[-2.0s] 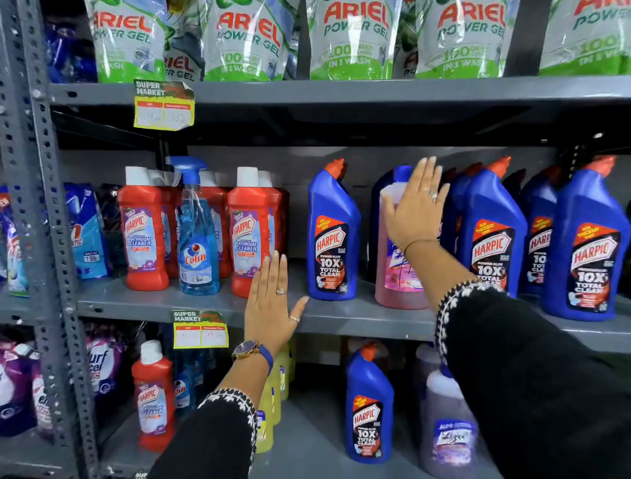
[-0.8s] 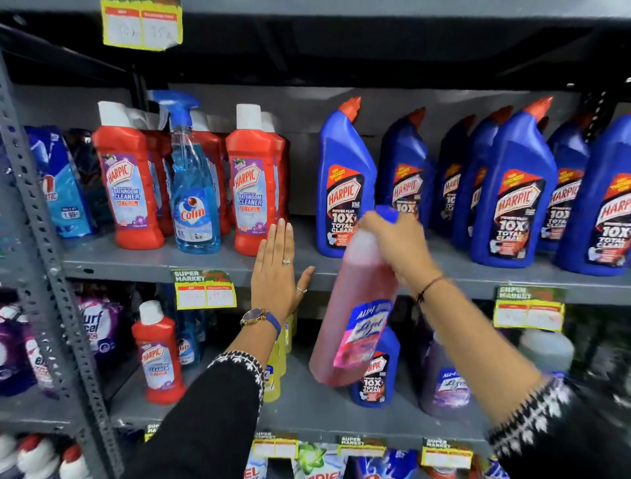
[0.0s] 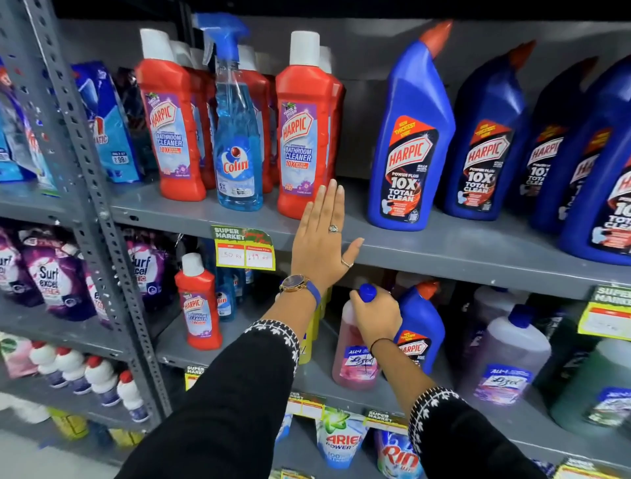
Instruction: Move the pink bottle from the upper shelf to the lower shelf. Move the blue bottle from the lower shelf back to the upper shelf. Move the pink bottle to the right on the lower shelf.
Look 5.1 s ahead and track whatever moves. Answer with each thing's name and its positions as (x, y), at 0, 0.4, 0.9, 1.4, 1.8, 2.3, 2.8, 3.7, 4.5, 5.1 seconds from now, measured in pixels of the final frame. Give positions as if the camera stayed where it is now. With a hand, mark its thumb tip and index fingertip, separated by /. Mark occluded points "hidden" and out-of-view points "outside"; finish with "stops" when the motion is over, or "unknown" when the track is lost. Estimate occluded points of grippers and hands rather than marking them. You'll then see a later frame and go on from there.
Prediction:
pink Lizol bottle: (357, 344) (361, 342) (361, 342) (361, 342) (361, 342) (361, 342) (361, 342) (361, 342) (360, 340) (403, 340)
blue Harpic toilet cleaner bottle: (418, 331) (418, 331) (411, 342) (416, 369) (446, 343) (533, 165) (527, 149) (518, 151) stops
right hand: (353, 291)/(358, 302) (349, 282)/(368, 286) (398, 283)/(415, 303) (409, 298)/(416, 313) (443, 231)/(442, 250) outside/(540, 35) (542, 21)/(549, 59) (526, 60)/(568, 58) (333, 305)/(360, 296) (382, 309)/(401, 299)

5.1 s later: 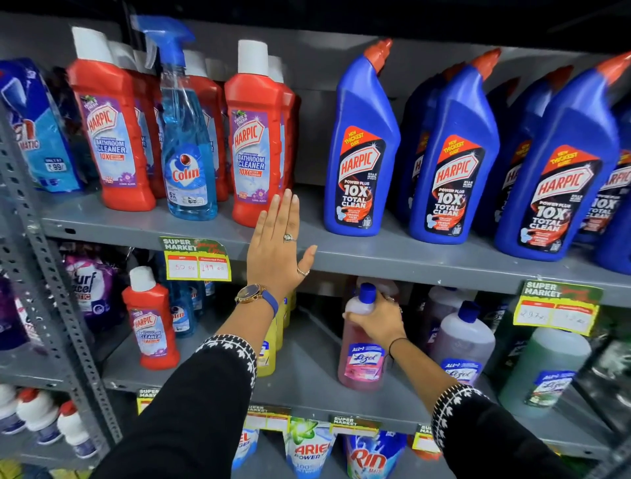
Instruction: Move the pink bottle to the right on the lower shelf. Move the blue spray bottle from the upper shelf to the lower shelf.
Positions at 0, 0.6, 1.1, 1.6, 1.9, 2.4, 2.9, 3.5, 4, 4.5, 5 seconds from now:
blue Colin spray bottle: (186, 140) (186, 140) (186, 140) (186, 140) (186, 140) (186, 140) (166, 139) (65, 131) (28, 257) (75, 327) (115, 315)
left hand: (310, 238)/(291, 196) (309, 237)/(289, 197) (301, 246)/(277, 203) (110, 230)/(78, 188) (37, 192)/outside (42, 186)/outside (39, 187)/outside (39, 187)/outside (40, 188)/outside (43, 187)/outside (43, 187)/outside
right hand: (342, 314)/(361, 303) (354, 319)/(369, 309) (356, 324)/(393, 297) (126, 326)/(132, 285) (59, 197)/(84, 156) (146, 166)/(202, 155) (155, 171)/(204, 173) (87, 177)/(137, 170) (103, 296)/(125, 292) (141, 362)/(169, 354) (179, 349)/(205, 340)

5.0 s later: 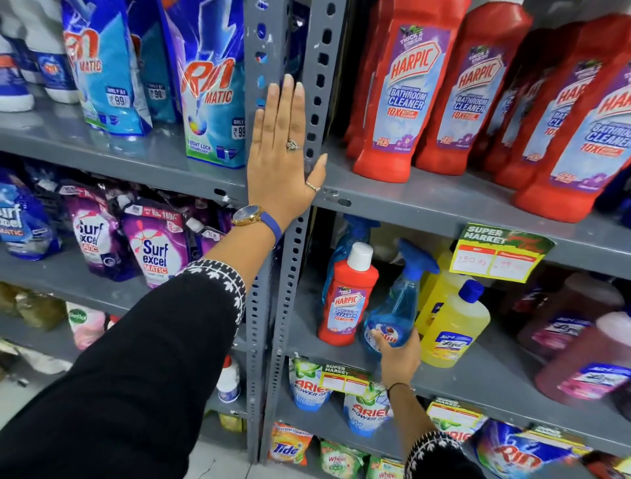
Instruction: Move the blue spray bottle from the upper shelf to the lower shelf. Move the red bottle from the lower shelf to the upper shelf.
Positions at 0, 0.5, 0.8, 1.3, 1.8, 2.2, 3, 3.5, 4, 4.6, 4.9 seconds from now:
blue Colin spray bottle: (396, 306) (393, 303) (415, 326) stops
red Harpic bathroom cleaner bottle: (347, 297) (347, 297) (347, 297) (341, 295) (384, 227) (497, 66) (495, 76) (506, 81) stops
right hand: (375, 331)/(397, 325) (370, 333)/(411, 323) (336, 324)/(365, 307) (324, 317)/(347, 311) (352, 259)/(384, 244) (434, 129)/(497, 129) (460, 129)/(517, 116) (483, 138)/(538, 123) (448, 148)/(529, 134) (428, 155)/(504, 133) (352, 289)/(415, 274)

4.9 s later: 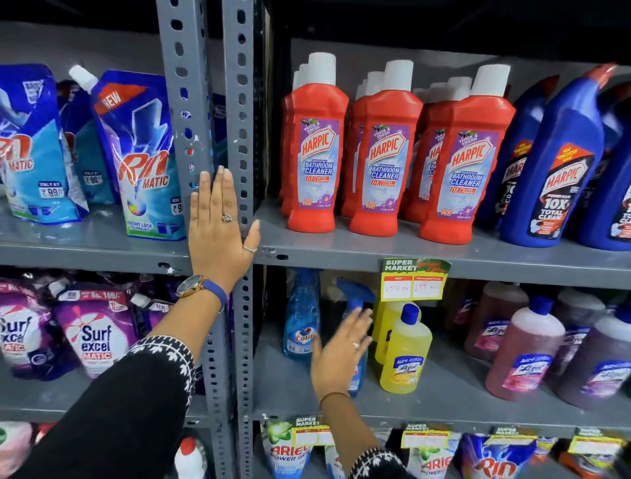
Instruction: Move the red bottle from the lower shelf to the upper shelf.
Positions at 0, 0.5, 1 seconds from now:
blue Colin spray bottle: (355, 341) (325, 340) (295, 338)
right hand: (307, 334)/(359, 308) (320, 341)/(347, 328) (284, 344)/(308, 329)

